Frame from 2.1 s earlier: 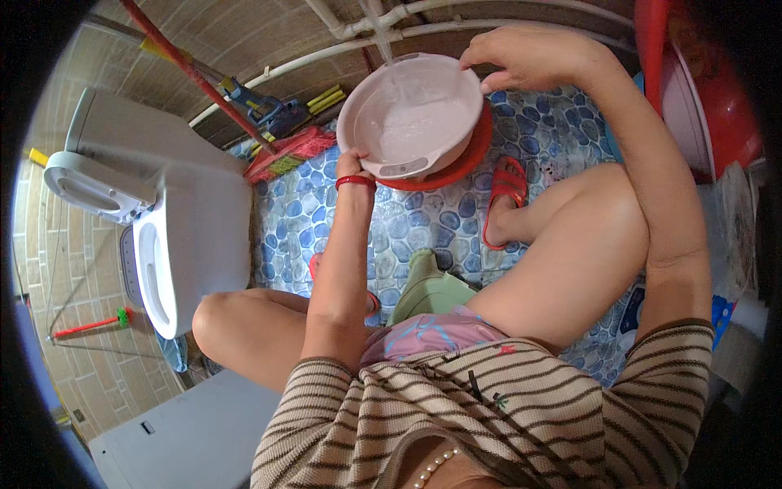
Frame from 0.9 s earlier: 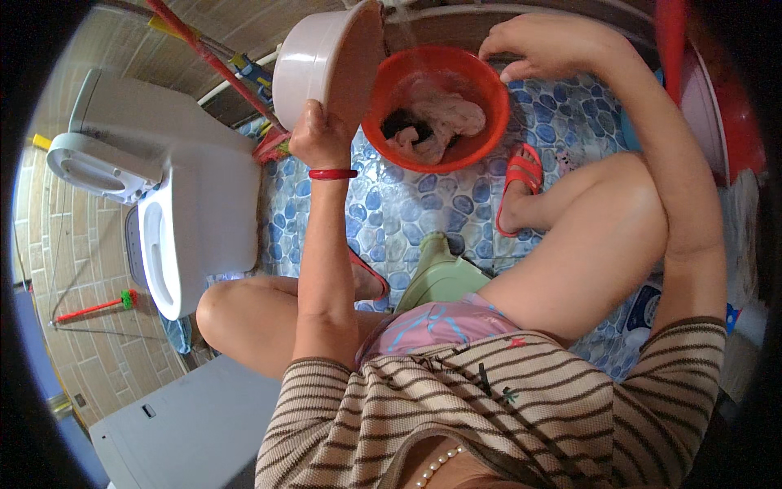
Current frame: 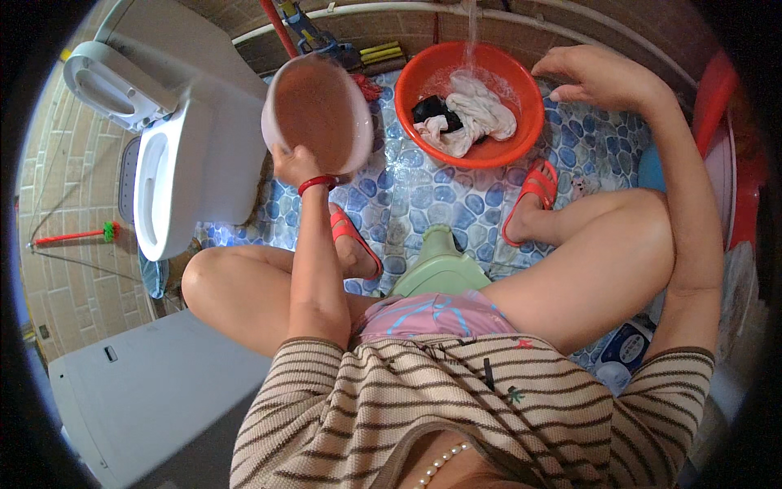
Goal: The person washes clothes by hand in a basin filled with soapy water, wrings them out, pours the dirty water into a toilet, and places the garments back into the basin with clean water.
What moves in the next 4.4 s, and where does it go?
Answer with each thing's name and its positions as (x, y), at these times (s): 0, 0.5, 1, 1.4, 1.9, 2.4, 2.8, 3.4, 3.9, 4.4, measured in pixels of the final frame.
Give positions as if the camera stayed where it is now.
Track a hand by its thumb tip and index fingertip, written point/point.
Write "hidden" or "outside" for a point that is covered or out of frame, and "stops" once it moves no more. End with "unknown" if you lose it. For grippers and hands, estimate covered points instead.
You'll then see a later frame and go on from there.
pale pink plastic basin: (316, 117) (316, 147) (324, 140) stops
left hand: (301, 147)/(298, 142) (300, 183)/(304, 182) (385, 151)/(370, 134) (430, 161)/(439, 143) (443, 158)/(444, 153) (446, 161)/(448, 154) (449, 158)/(450, 152) (461, 162)/(460, 153) (470, 172)/(475, 160) (470, 172)/(476, 159)
right hand: (562, 98)/(543, 71) (559, 96)/(545, 71) (573, 99)/(558, 74) (567, 96)/(553, 72) (566, 98)/(551, 73) (557, 93)/(540, 72) (556, 92)/(537, 72) (554, 90)/(536, 67) stops

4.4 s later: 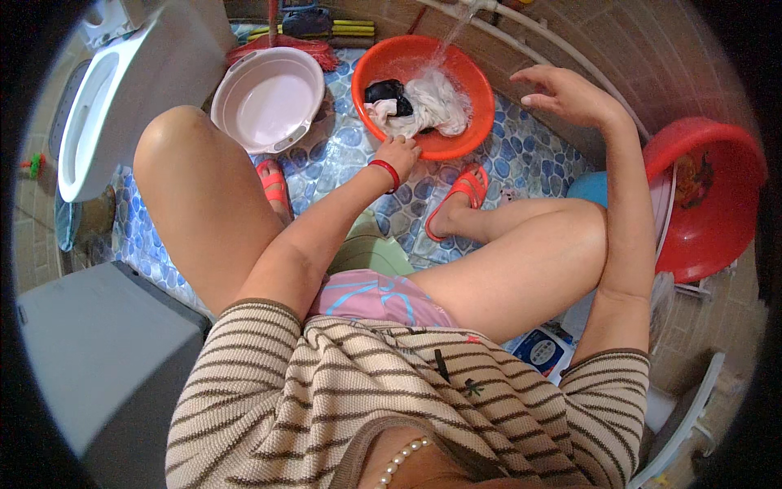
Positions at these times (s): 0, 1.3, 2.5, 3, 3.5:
white garment: (430, 104) (430, 104) (428, 116) (430, 115) (405, 123)
left hand: (407, 162)/(415, 151) (406, 162)/(417, 148) (403, 132)/(419, 94) (388, 120)/(382, 115) (394, 135)/(401, 108)
right hand: (526, 101)/(515, 76) (524, 102)/(512, 78) (432, 127)/(424, 113) (461, 119)/(465, 93) (426, 131)/(423, 119)

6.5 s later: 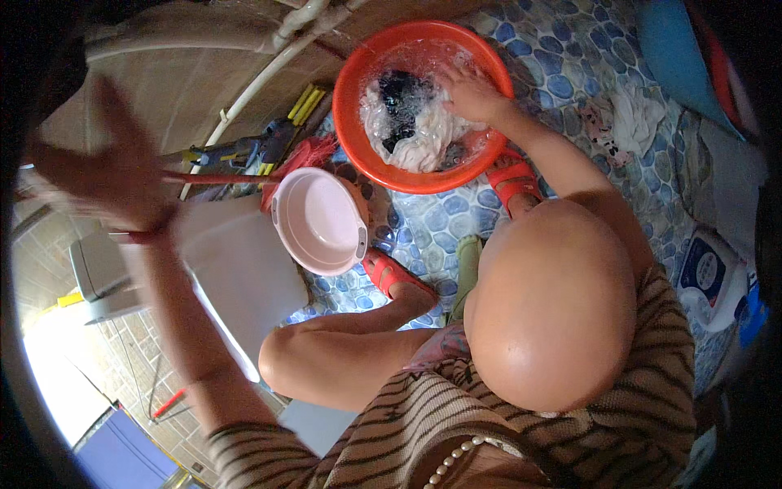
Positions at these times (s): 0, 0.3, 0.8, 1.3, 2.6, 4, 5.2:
white garment: (425, 132) (428, 118) (418, 112) (406, 107) (412, 111) (430, 112) (412, 112)
right hand: (450, 108)/(437, 79) (447, 109)/(423, 91) (445, 96)/(438, 80) (390, 151)/(387, 144) (441, 90)/(437, 76) (416, 90)/(428, 75) (432, 86)/(423, 60)

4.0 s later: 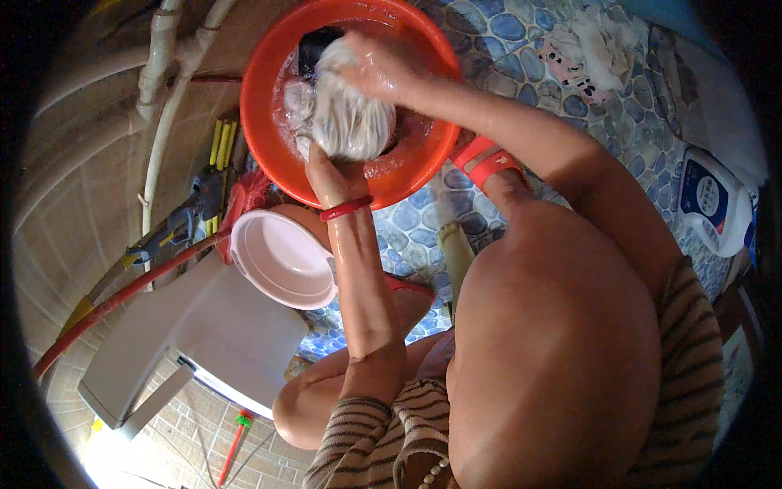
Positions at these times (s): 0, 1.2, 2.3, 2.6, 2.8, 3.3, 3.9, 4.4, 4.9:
white garment: (351, 110) (332, 114) (340, 111) (338, 113) (310, 129) (336, 175) (328, 116) (370, 131) (365, 130)
left hand: (309, 135)/(314, 122) (364, 113)/(320, 91) (372, 140)/(337, 110) (328, 118)/(319, 111) (301, 144)/(331, 121) (305, 196)/(330, 158) (281, 162)/(289, 96) (318, 155)/(351, 123) (392, 145)/(376, 117)
right hand: (325, 92)/(333, 68) (345, 75)/(324, 50) (361, 71)/(360, 61) (362, 69)/(361, 67) (329, 137)/(319, 134) (368, 269)/(342, 271) (347, 91)/(337, 66) (369, 58)/(338, 78) (319, 104)/(325, 84)

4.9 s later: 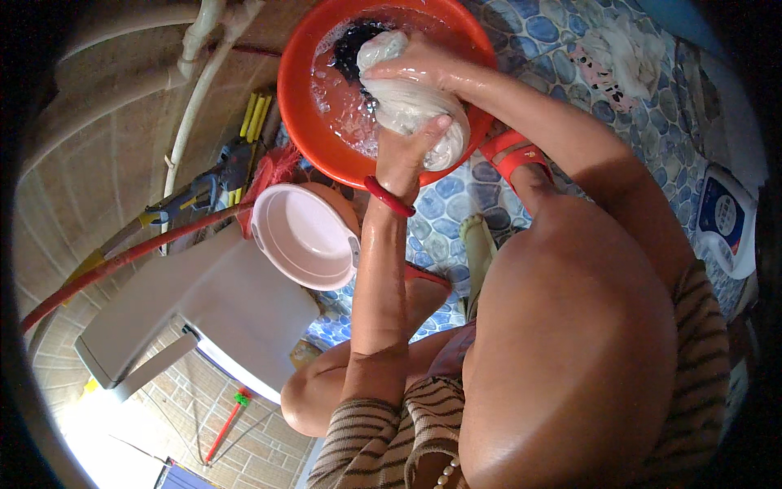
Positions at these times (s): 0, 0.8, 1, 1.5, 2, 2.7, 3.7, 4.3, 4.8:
white garment: (411, 104) (404, 104) (407, 105) (408, 105) (407, 95) (296, 181) (311, 232) stops
black garment: (352, 51) (352, 51) (352, 51) (352, 51) (352, 51) (387, 66) (373, 97) (372, 110) (382, 101)
left hand: (438, 116)/(422, 92) (410, 118)/(376, 88) (363, 134)/(391, 99) (338, 138)/(394, 92) (448, 131)/(407, 90) (319, 176)/(285, 188) (348, 117)/(349, 110) (333, 116)/(360, 100) (358, 96)/(357, 92)
right hand: (368, 74)/(374, 58) (359, 58)/(372, 56) (399, 5)/(386, 23) (410, 15)/(389, 27) (365, 53)/(365, 53) (338, 110)/(321, 67) (416, 94)/(401, 82) (360, 183)/(362, 174) (369, 58)/(374, 50)

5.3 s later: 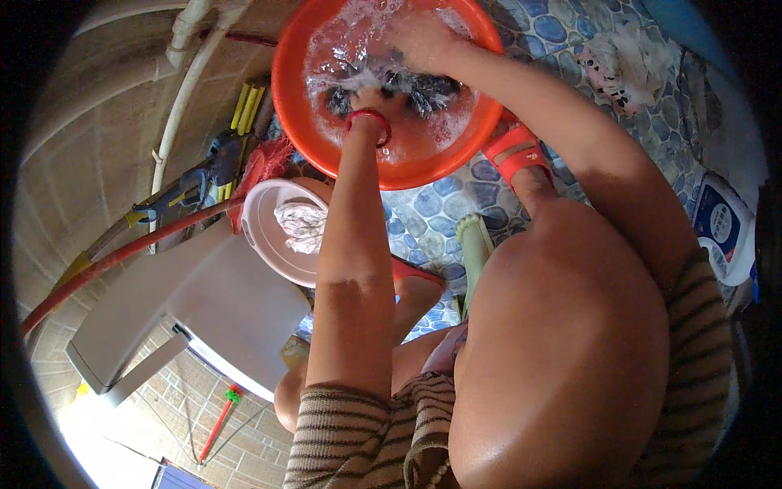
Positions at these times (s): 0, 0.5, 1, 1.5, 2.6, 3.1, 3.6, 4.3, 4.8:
black garment: (393, 90) (361, 89) (359, 128) (373, 82) (385, 74) stops
left hand: (392, 97)/(361, 72) (338, 91)/(369, 75) (360, 90)/(370, 76) (413, 112)/(370, 82) (407, 139)/(387, 118) (414, 143)/(394, 121) (407, 143)/(389, 124) (411, 143)/(396, 125) (412, 143)/(397, 124)
right hand: (407, 65)/(387, 42) (354, 129)/(351, 116) (341, 101)/(356, 94) (399, 79)/(388, 46) (373, 200)/(333, 152) outside outside outside outside

